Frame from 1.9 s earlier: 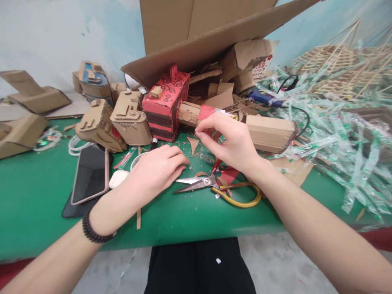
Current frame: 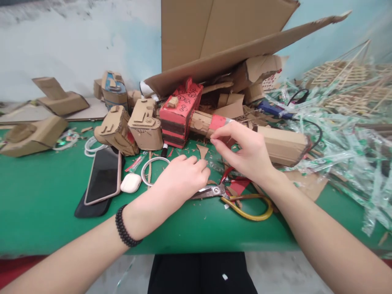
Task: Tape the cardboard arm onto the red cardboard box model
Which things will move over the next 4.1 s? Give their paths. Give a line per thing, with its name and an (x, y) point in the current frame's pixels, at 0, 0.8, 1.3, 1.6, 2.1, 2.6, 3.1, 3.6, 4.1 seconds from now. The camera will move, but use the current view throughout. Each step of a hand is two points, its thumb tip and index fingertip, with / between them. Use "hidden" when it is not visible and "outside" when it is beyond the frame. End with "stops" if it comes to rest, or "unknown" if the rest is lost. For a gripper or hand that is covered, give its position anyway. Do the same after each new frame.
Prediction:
left hand: (200, 173)/(196, 178) (193, 170)/(195, 172) (206, 165)/(201, 168) (203, 158)/(204, 162) (210, 142)/(206, 150) (206, 139)/(203, 146) (206, 139)/(204, 147) (199, 136)/(198, 141) (203, 139)/(201, 142)
right hand: (216, 141)/(213, 143) (224, 132)/(220, 134) (226, 130)/(222, 133) (226, 131)/(222, 134) (205, 146)/(209, 145) (202, 146)/(209, 144) (206, 152)/(207, 146) (205, 145)/(205, 143) (200, 140)/(206, 145)

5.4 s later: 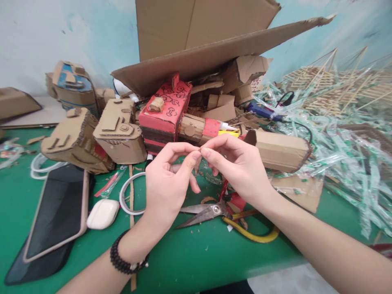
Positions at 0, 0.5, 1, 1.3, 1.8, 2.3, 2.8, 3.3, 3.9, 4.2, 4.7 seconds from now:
tiny cardboard piece: (200, 149) (202, 148) (204, 147) (206, 147) (209, 145) (204, 150) hidden hidden hidden hidden hidden
left hand: (205, 150)/(196, 153) (206, 152)/(202, 152) (210, 155)/(204, 154) (208, 152)/(207, 154) (208, 153)/(212, 148) (209, 154)/(207, 153) (203, 151)/(196, 155) (194, 183)/(191, 186) (199, 194)/(199, 199) (197, 194)/(200, 200) (201, 166)/(206, 166)
right hand: (198, 153)/(204, 155) (202, 150)/(206, 152) (204, 151)/(212, 154) (208, 152)/(215, 158) (213, 148)/(210, 151) (208, 152)/(205, 156) (212, 151)/(207, 142) (205, 167)/(201, 169) (203, 169)/(204, 173) (205, 156)/(209, 158) (207, 158)/(207, 160)

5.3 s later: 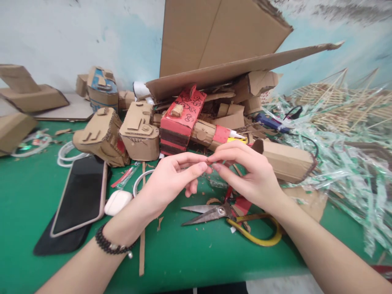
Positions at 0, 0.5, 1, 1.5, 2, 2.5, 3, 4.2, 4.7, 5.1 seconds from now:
tiny cardboard piece: hidden (225, 146) (206, 125) (202, 124) hidden hidden hidden hidden hidden hidden
left hand: (216, 166)/(211, 163) (211, 160)/(205, 165) (204, 168)/(206, 173) (207, 175)/(209, 179) (205, 169)/(208, 172) (191, 156)/(193, 158) (201, 168)/(204, 168) (149, 137)/(152, 135) (160, 208)/(164, 212) (156, 205)/(159, 208)
right hand: (215, 165)/(209, 164) (230, 153)/(223, 148) (212, 130)/(213, 133) (213, 128)/(215, 134) (223, 126)/(222, 130) (225, 130)/(220, 130) (211, 129)/(213, 131) (193, 289)/(181, 285) (221, 272)/(216, 291) (282, 226)/(269, 238)

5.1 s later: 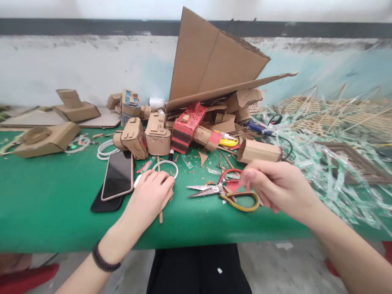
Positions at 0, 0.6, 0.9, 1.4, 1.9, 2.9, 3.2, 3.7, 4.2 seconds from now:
scissors with red and yellow handles: (220, 189) (219, 190) (221, 184) (222, 126) (208, 154) (204, 153) stops
thin white tape roll: (165, 170) (173, 170) (171, 161) (173, 116) (172, 124) (175, 131) (177, 128) (180, 128) (180, 132)
left hand: (169, 184)/(171, 187) (168, 160)/(165, 164) (162, 149)/(157, 153) (155, 96)/(155, 101) (156, 111)/(153, 112) (164, 119)/(165, 119) (168, 116)/(169, 115) (170, 119)/(173, 121) (168, 125)/(168, 124)
right hand: (239, 175)/(239, 190) (242, 193)/(228, 183) (247, 182)/(232, 176) (213, 139)/(208, 138) (196, 160)/(202, 164) (198, 157)/(206, 153) (199, 158)/(207, 153) (191, 165)/(208, 166) (191, 162)/(208, 167)

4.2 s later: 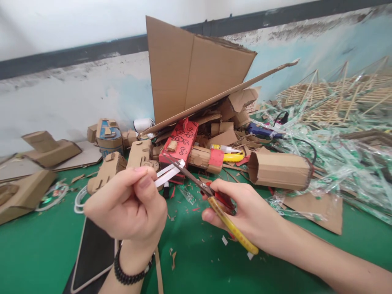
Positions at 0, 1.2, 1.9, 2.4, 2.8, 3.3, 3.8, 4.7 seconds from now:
thin white tape roll: (168, 174) (169, 176) (173, 175) (176, 176) (172, 176) (172, 176) (176, 175) (175, 176)
left hand: (148, 172)/(148, 168) (152, 171)/(161, 169) (156, 171)/(165, 172) (158, 172)/(166, 169) (154, 171)/(161, 167) (152, 169)/(163, 168) (159, 171)/(166, 168) (159, 168)/(167, 165)
right hand: (193, 215)/(219, 212) (199, 201)/(214, 195) (193, 218)/(207, 209) (196, 211)/(207, 211) (197, 213)/(209, 211) (197, 212)/(212, 203) (194, 212)/(205, 212) (195, 216)/(211, 216)

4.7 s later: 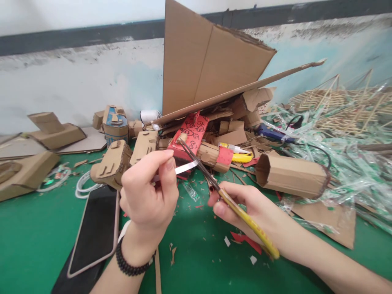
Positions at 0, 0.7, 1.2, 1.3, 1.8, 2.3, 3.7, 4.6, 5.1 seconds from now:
scissors with red and yellow handles: (217, 188) (216, 185) (224, 175) (226, 169) (225, 164) (223, 168) (220, 170) (276, 221) (275, 192)
thin white tape roll: (182, 169) (176, 169) (179, 169) (185, 177) (182, 221) stops
left hand: (169, 159)/(177, 155) (166, 156)/(175, 151) (166, 156)/(169, 150) (180, 158)/(184, 153) (164, 146)/(159, 143) (190, 164)/(198, 159) (195, 165)/(200, 163) (190, 155)/(173, 146) (205, 166)/(186, 152)
right hand: (202, 212)/(217, 215) (201, 201)/(226, 202) (209, 186)/(226, 191) (215, 179)/(231, 182) (232, 170)/(237, 161) (234, 172)/(235, 164) (230, 176)/(233, 166) (290, 209)/(284, 202) (281, 205)/(286, 197)

